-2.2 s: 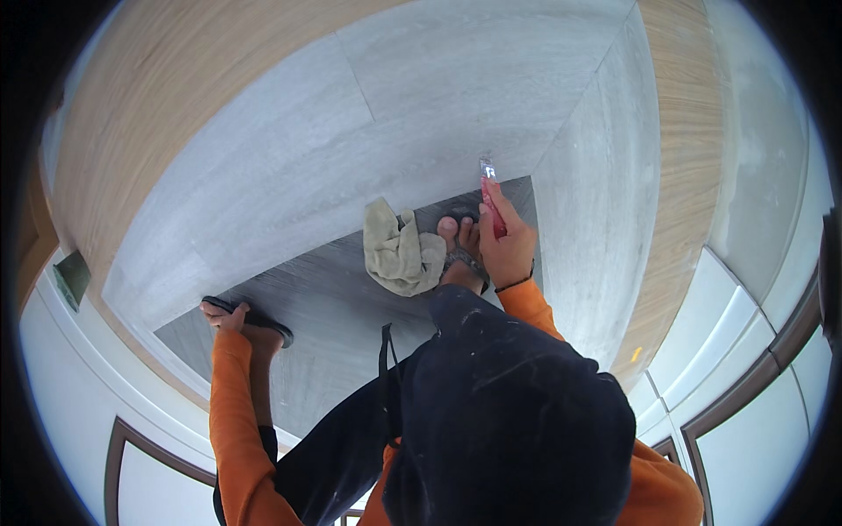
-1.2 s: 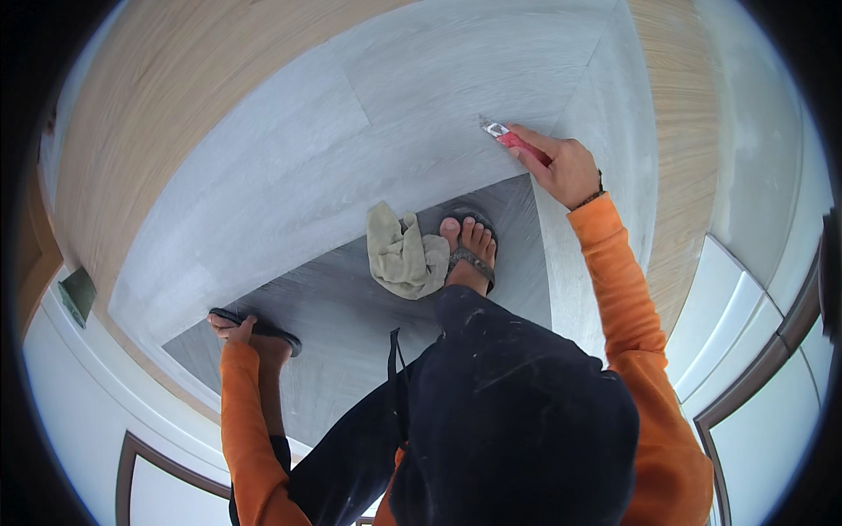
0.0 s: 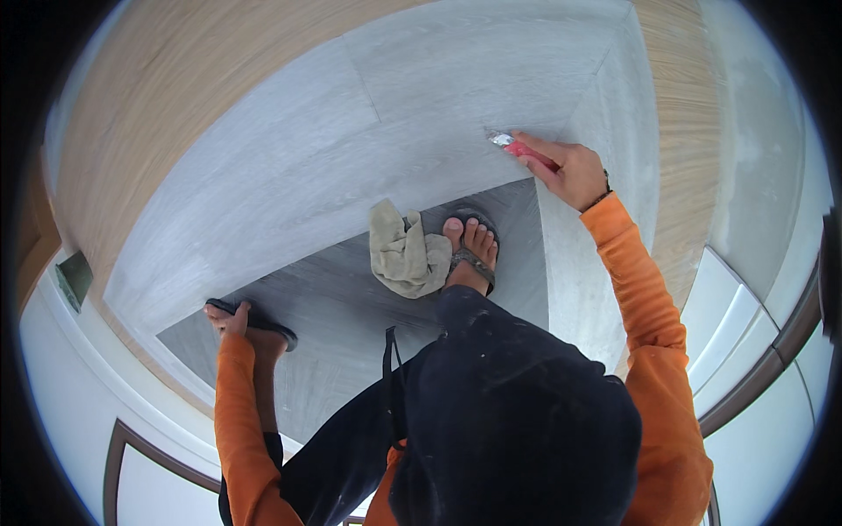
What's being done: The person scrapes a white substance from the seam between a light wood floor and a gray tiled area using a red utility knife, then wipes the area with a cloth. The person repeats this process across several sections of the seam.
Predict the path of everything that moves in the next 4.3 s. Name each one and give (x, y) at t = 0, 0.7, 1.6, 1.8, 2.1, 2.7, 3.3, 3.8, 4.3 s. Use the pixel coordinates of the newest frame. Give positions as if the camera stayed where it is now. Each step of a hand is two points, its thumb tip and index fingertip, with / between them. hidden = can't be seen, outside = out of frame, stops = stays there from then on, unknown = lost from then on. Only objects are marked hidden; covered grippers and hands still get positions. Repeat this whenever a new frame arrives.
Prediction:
red utility knife: (522, 150) (578, 183) stops
beige cloth: (407, 254) (379, 243) (413, 119) (485, 122) (462, 137) (447, 72) (333, 47) (481, 3) (392, 38)
left hand: (245, 300)/(203, 303) (363, 259)/(364, 237) (452, 154)/(447, 120) (523, 177)/(531, 143) (309, 223)/(318, 196) (155, 288)/(148, 267) (137, 313)/(132, 301) (162, 398)/(155, 388) (155, 213)/(157, 195)
right hand: (526, 157)/(519, 134) (569, 186)/(582, 162) (517, 149)/(520, 129) (499, 155)/(502, 119) (446, 174)/(432, 132) (467, 102)/(434, 76) (356, 66)/(337, 48) (457, 27)/(451, 3) (394, 64)/(384, 44)

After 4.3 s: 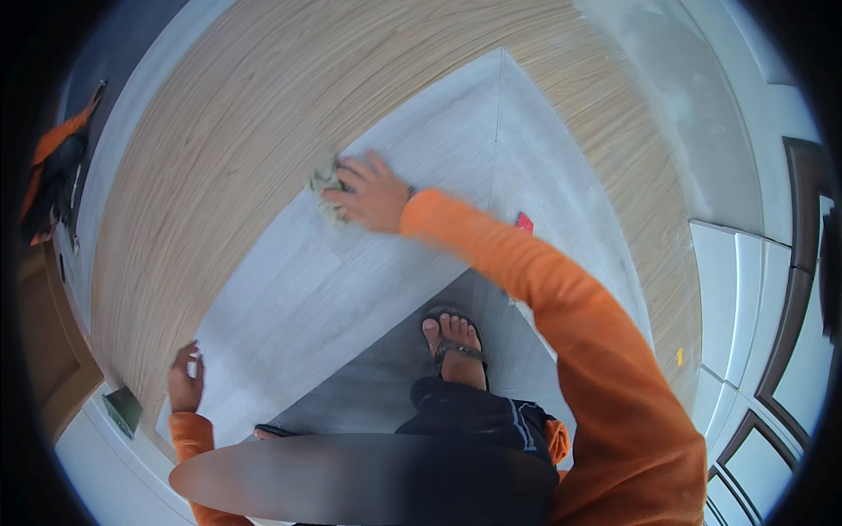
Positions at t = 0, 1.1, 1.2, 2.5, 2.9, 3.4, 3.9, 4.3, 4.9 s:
red utility knife: (524, 226) (524, 226) (524, 226) (524, 226) (537, 239) (367, 282) (283, 450) (274, 516) (366, 504)
beige cloth: (329, 189) (518, 80) (464, 129) (402, 270) (535, 209) (394, 261) (294, 427) (247, 394) (235, 421)
left hand: (195, 358)/(194, 344) (247, 424)/(257, 412) (258, 421)/(270, 405) (281, 503)/(275, 493) (330, 476)/(326, 466) (326, 437)/(321, 425) (276, 438)/(283, 412) (269, 499)/(268, 481) (366, 505)/(370, 493)
right hand: (340, 209)/(326, 195) (488, 102)/(483, 95) (485, 105)/(482, 98) (406, 270)/(392, 264) (549, 227)/(522, 221) (381, 276)/(379, 263) (304, 434)/(283, 420) (262, 394)/(241, 394) (232, 417)/(232, 422)

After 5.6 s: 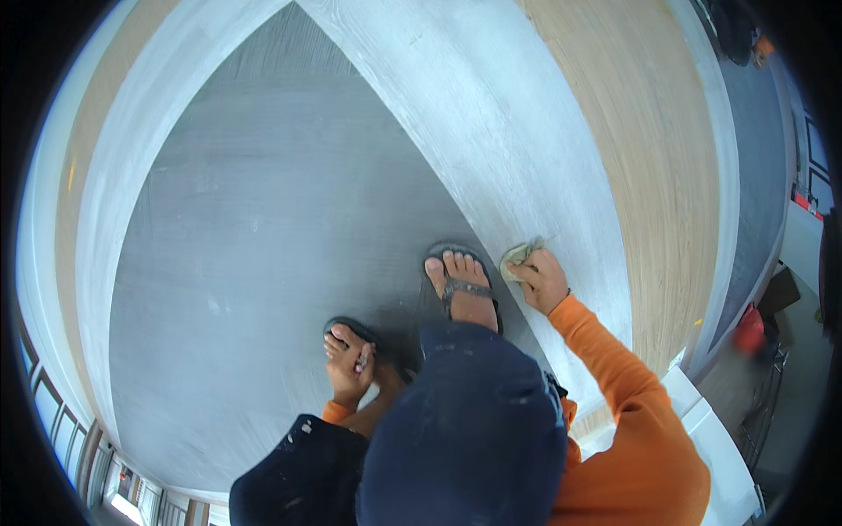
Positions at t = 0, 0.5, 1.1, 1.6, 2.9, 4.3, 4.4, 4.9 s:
red utility knife: (362, 360) (364, 358) (344, 335) (349, 363) (345, 366) (345, 359) (342, 357) (346, 362)
beige cloth: (521, 259) outside (515, 263) outside hidden (387, 109) (458, 208) (375, 54)
left hand: (365, 345)/(366, 343) (372, 345)/(368, 341) (355, 320)/(357, 321) (364, 351)/(364, 342) (358, 340)/(370, 339) (350, 333)/(365, 336) (348, 331)/(362, 334) (350, 339)/(367, 343)
right hand: (517, 272)/(504, 262) (329, 1)/outside (518, 271)/(505, 265) outside (309, 1)/(310, 0) (397, 111)/(380, 105) (465, 208)/(448, 195) (383, 56)/(374, 46)

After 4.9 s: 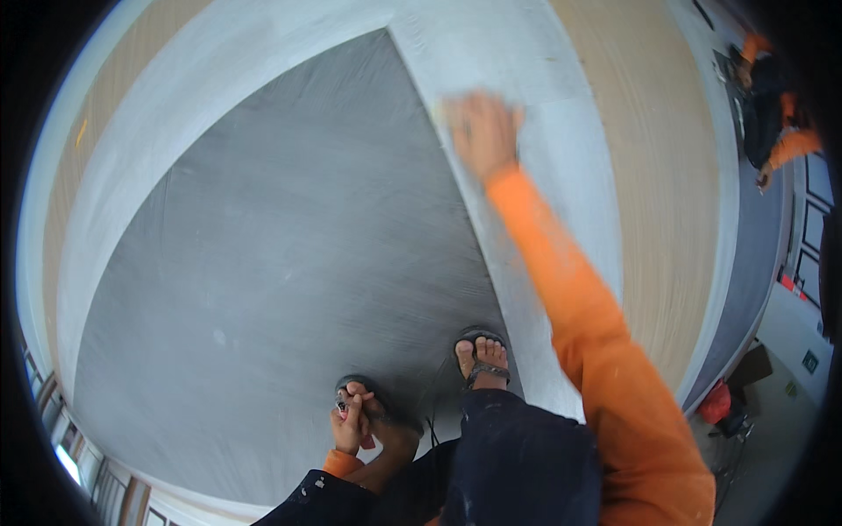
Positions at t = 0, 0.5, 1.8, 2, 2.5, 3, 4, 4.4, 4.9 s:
red utility knife: (351, 418) (357, 406) hidden hidden hidden (323, 378) (346, 409) (353, 425) (318, 447)
beige cloth: (447, 113) (445, 59) (527, 319) (540, 347) (531, 341) (462, 255) (504, 289) (444, 139) (313, 269)
left hand: (357, 395)/(371, 399) (366, 394)/(378, 396) (338, 366)/(342, 373) (337, 365)/(341, 372) (338, 373)/(343, 378) (341, 378)/(349, 381) (362, 383)/(372, 389) (360, 414)/(368, 408) (318, 443)/(322, 422)
right hand: (455, 118)/(449, 103) (447, 65)/(450, 49) (519, 324)/(523, 312) (539, 356)/(545, 336) (516, 359)/(531, 336) (470, 251)/(466, 226) (508, 319)/(507, 307) (456, 136)/(464, 130) (293, 257)/(294, 228)

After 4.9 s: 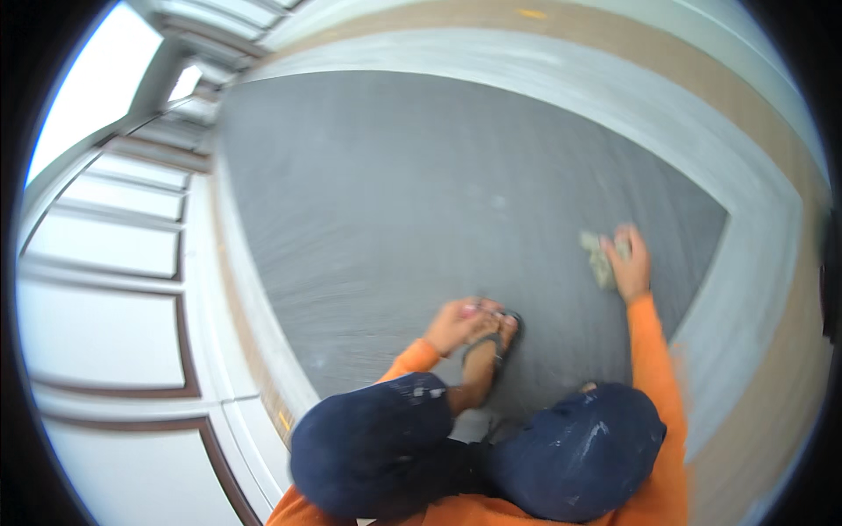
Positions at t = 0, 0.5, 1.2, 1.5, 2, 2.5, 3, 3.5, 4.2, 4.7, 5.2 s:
red utility knife: (474, 310) (437, 229) (679, 215) (651, 208) (634, 211) (620, 214) (612, 216) (622, 197) (636, 216) (639, 205) (650, 208)
beige cloth: (600, 259) (643, 419) (655, 395) (657, 404) (597, 424) (533, 461) (597, 413) (733, 210) (587, 449) (749, 220) (639, 421)
left hand: (486, 308)/(497, 308) (476, 205)/(480, 214) (679, 233)/(679, 232) (652, 223)/(638, 224) (633, 227)/(617, 224) (619, 233)/(608, 234) (616, 223)/(609, 225) (627, 217)/(615, 217) (636, 227)/(620, 225) (649, 218)/(637, 218) (649, 218)/(638, 218)
right hand: (605, 242)/(617, 236) (675, 436)/(664, 393) (669, 405)/(665, 380) (674, 422)/(672, 397) (585, 429)/(600, 430) (529, 457)/(534, 473) (591, 396)/(609, 419) (728, 205)/(735, 210) (594, 429)/(591, 457) (735, 200)/(746, 205) (644, 414)/(635, 448)

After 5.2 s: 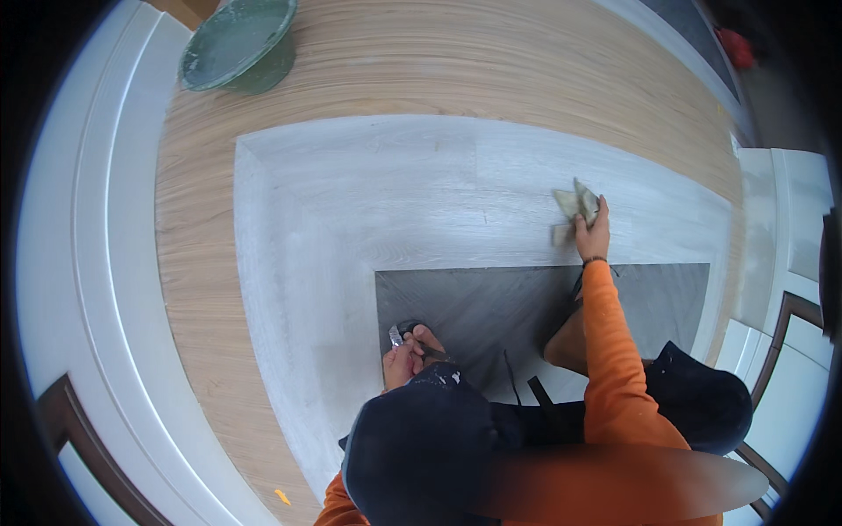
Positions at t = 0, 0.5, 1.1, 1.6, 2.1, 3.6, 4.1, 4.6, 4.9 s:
red utility knife: (399, 346) (404, 351) (409, 348) (404, 333) (408, 344) (262, 363) stops
beige cloth: (576, 209) (584, 199) (298, 163) (529, 187) hidden (373, 167) (444, 151) (271, 145) (329, 159)
left hand: (406, 337)/(416, 350) (410, 343)/(421, 358) (409, 325)/(421, 337) (410, 325)/(421, 337) (414, 335)/(426, 343) (288, 301)/(262, 299) stops
right hand: (571, 212)/(597, 192) (579, 213)/(580, 206) (307, 198)/(291, 190) (527, 204)/(530, 198) (250, 203)/(256, 194) (392, 164)/(361, 163) (467, 152)/(435, 147) (285, 142)/(267, 146) (343, 154)/(324, 157)

